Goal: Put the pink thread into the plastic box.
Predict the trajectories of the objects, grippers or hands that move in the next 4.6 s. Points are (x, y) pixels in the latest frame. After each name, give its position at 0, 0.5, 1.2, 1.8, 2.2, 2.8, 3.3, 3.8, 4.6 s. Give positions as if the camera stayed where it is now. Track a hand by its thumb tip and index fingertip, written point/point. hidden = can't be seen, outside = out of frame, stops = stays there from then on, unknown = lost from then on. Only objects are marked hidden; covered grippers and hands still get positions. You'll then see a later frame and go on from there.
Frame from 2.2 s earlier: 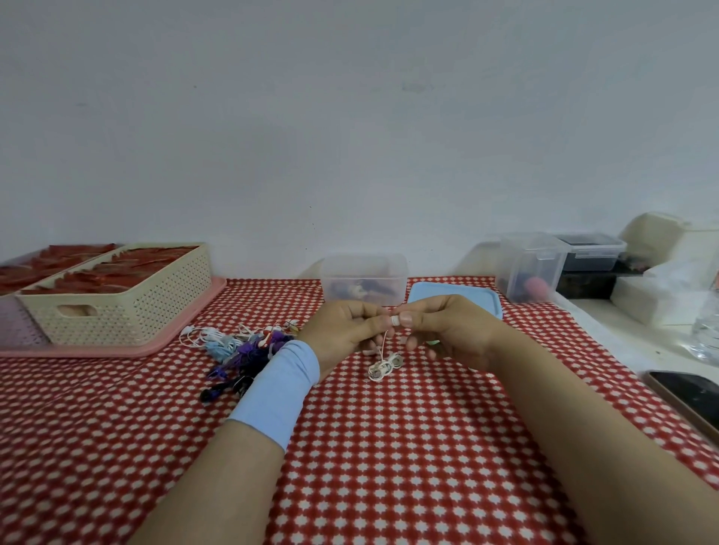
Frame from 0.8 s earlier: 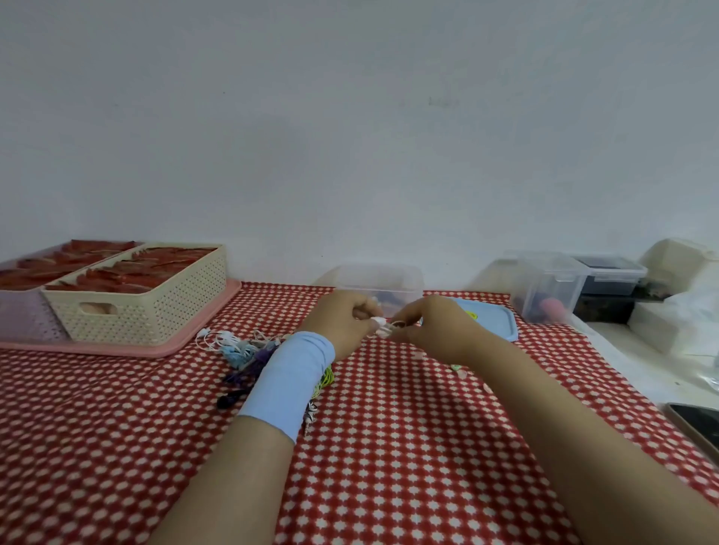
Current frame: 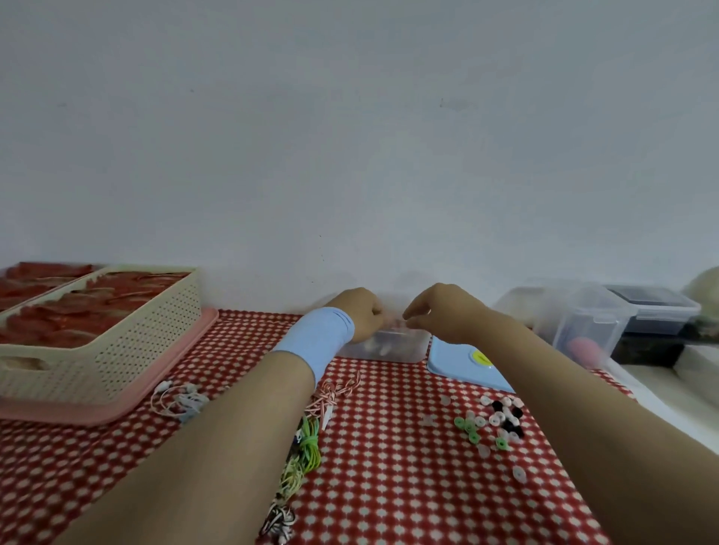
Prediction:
pink-and-white earphone cord bundle: (330, 396) (330, 396) (304, 385) (329, 394) (333, 351) (354, 340) (398, 307) (412, 405) (375, 410)
left hand: (381, 314)/(371, 326) (344, 328)/(351, 325) (279, 417)/(273, 409) (259, 387)/(270, 379) (327, 368)/(327, 333) (336, 328)/(340, 348) (374, 309)/(384, 314) (389, 410)/(382, 427) (388, 386)/(381, 407)
right hand: (409, 319)/(406, 320) (368, 322)/(350, 325) (305, 397)/(295, 376) (314, 400)/(318, 394) (331, 334)/(329, 348) (359, 321)/(352, 340) (364, 372)/(357, 350) (444, 444)/(443, 446) (410, 381)/(416, 421)

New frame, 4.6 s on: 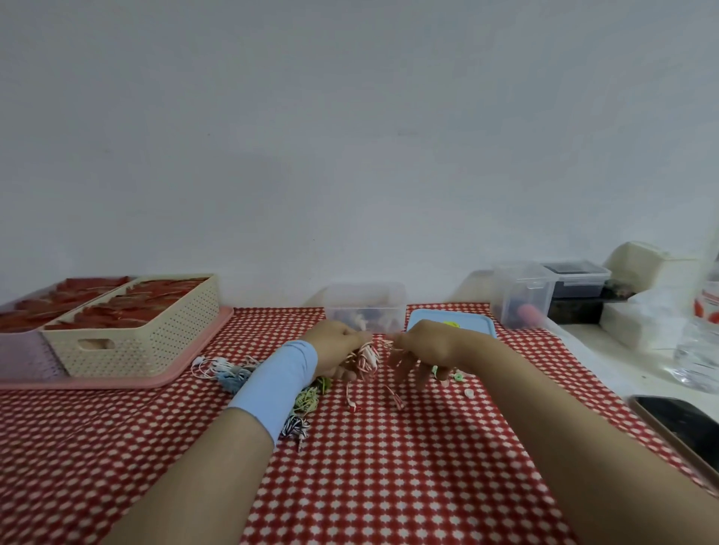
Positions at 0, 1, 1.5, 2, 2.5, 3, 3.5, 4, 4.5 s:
pink-and-white earphone cord bundle: (363, 360) (371, 376) (379, 372) (370, 378) stops
small translucent ear tip: (403, 368) (403, 368) (399, 369) (402, 336) (400, 343) stops
left hand: (370, 335)/(366, 353) (408, 347)/(407, 335) (391, 351)/(395, 340) (389, 343)/(396, 337) (394, 346)/(403, 349) (394, 350)/(402, 347) (392, 343)/(398, 339) (394, 351)/(398, 350) (391, 348)/(396, 349)
right hand: (385, 331)/(394, 363) (438, 345)/(431, 346) (400, 369)/(394, 364) (407, 333)/(400, 332) (405, 344)/(396, 346) (405, 344)/(394, 348) (406, 341)/(394, 341) stops

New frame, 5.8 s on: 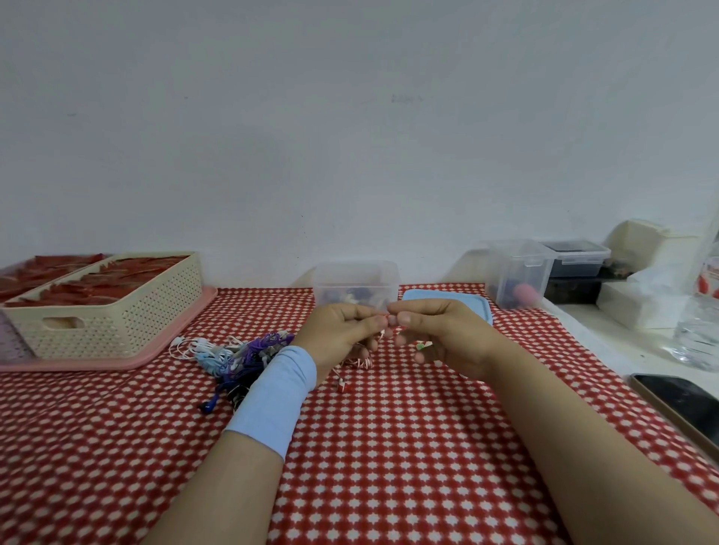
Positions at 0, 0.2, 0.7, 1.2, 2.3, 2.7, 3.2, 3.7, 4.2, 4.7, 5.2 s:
small translucent ear tip: (393, 318) (391, 324) (392, 318) (389, 319) (384, 327) (373, 329) (384, 349) (384, 349) hidden hidden hidden
small translucent ear tip: hidden hidden hidden hidden hidden hidden (410, 344) (393, 325) (389, 302) (390, 305) (388, 308)
left hand: (384, 321)/(391, 319) (387, 326)/(391, 327) (386, 321)/(392, 320) (385, 320)/(390, 320) (384, 326)/(385, 329) (376, 327)/(371, 324) (355, 364)/(360, 359) (366, 334)/(370, 347) (364, 307)/(375, 307) (377, 309)/(387, 311) (378, 311)/(388, 323)
right hand: (398, 318)/(385, 311) (394, 323)/(383, 324) (393, 319)/(383, 315) (392, 319)/(380, 315) (389, 328)/(385, 323) (421, 319)/(412, 320) (411, 331)/(401, 333) (392, 319)/(393, 326) (396, 304)/(387, 308) (394, 306)/(384, 308) (391, 309)/(378, 310)

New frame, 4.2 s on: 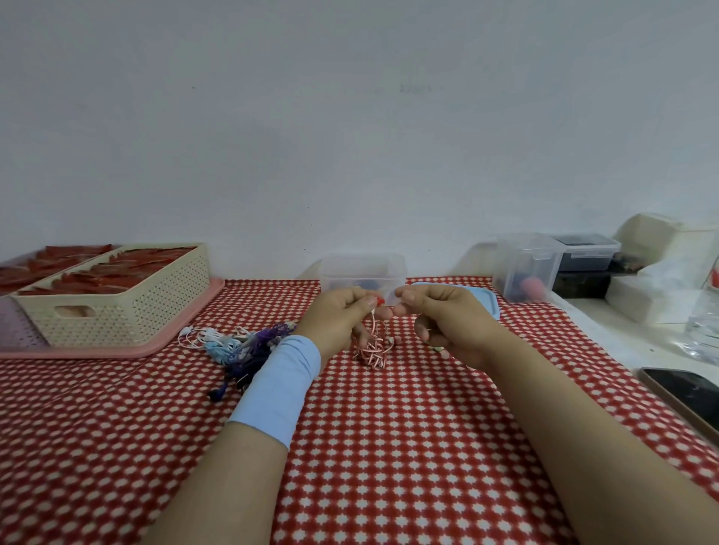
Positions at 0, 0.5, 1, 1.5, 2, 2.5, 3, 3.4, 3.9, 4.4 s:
small translucent ear tip: (397, 293) (398, 296) (396, 299) (395, 301) (393, 303) (397, 310) (394, 310) stops
left hand: (371, 298)/(383, 298) (385, 300)/(395, 302) (386, 302)/(395, 314) (388, 306)/(399, 318) (387, 304)/(396, 315) (389, 312)/(400, 321) (386, 310)/(396, 321) (388, 311)/(397, 318) (384, 309)/(391, 316) (385, 311)/(387, 307)
right hand: (403, 295)/(395, 299) (402, 297)/(391, 299) (399, 300)/(386, 301) (399, 300)/(385, 305) (402, 305)/(387, 302) (401, 312)/(387, 314) (398, 311)/(386, 311) (397, 310)/(388, 310) stops

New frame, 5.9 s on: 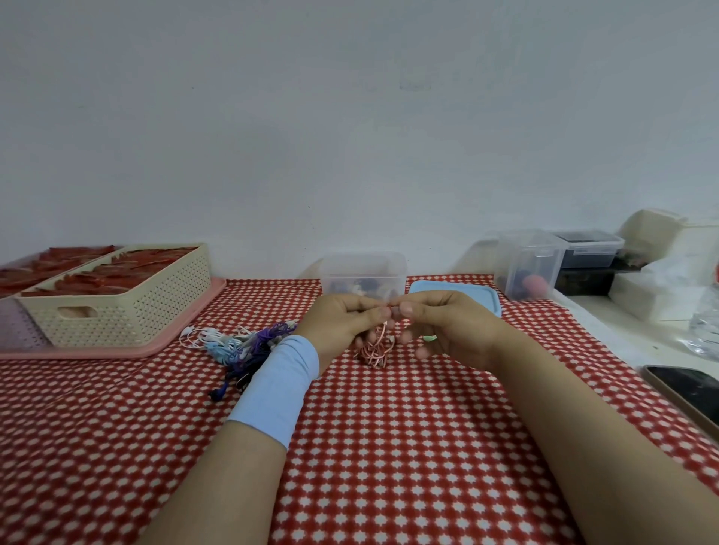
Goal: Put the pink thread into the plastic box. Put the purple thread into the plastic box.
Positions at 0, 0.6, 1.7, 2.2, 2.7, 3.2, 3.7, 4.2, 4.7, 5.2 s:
pink-and-white earphone cord bundle: (376, 347) (376, 348) (375, 347) (376, 348) (374, 348) (373, 349) (364, 300) (349, 244) (340, 276) (338, 274)
left hand: (386, 312)/(391, 311) (391, 318)/(395, 318) (383, 314)/(384, 307) (390, 318)/(392, 314) (386, 309)/(387, 305) (369, 322)/(368, 316) (377, 313)/(371, 292) (352, 253)/(355, 240) (337, 268)/(330, 285) (292, 296)/(299, 303)
right hand: (400, 308)/(385, 310) (400, 315)/(390, 318) (399, 303)/(388, 306) (395, 312)/(385, 317) (396, 295)/(383, 306) (393, 342)/(358, 320) (380, 307)/(380, 306) (361, 251)/(362, 249) (357, 270)/(342, 279) (314, 291)/(297, 299)

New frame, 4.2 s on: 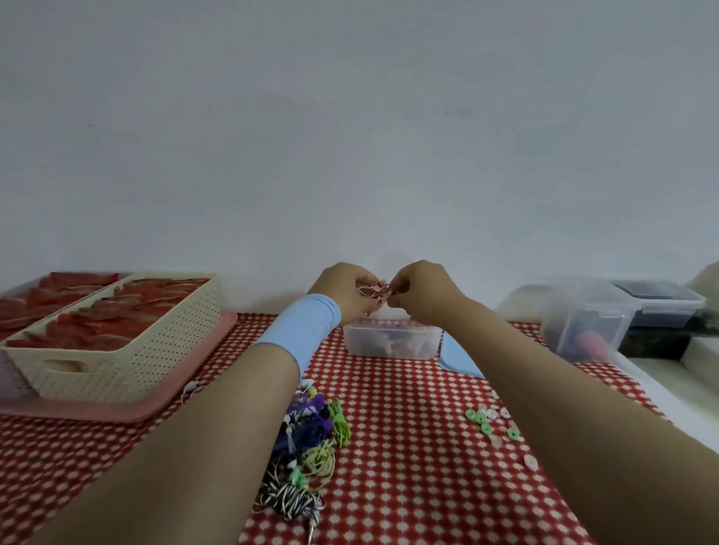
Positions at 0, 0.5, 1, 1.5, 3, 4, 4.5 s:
pink-and-white earphone cord bundle: (377, 291) (364, 324) stops
purple earphone cord bundle: (311, 407) (311, 407) (311, 407) (279, 390) (409, 434) (428, 425) (428, 441)
left hand: (381, 303)/(384, 287) (362, 317)/(353, 335) (311, 355)/(319, 363) (284, 389)/(288, 379) (418, 394)/(428, 383) (436, 398)/(442, 383) (433, 392)/(441, 381)
right hand: (390, 298)/(391, 295) (383, 316)/(366, 325) (337, 352)/(317, 362) (291, 368)/(293, 380) (478, 385)/(464, 384) (460, 393)/(454, 399) (451, 394)/(437, 391)

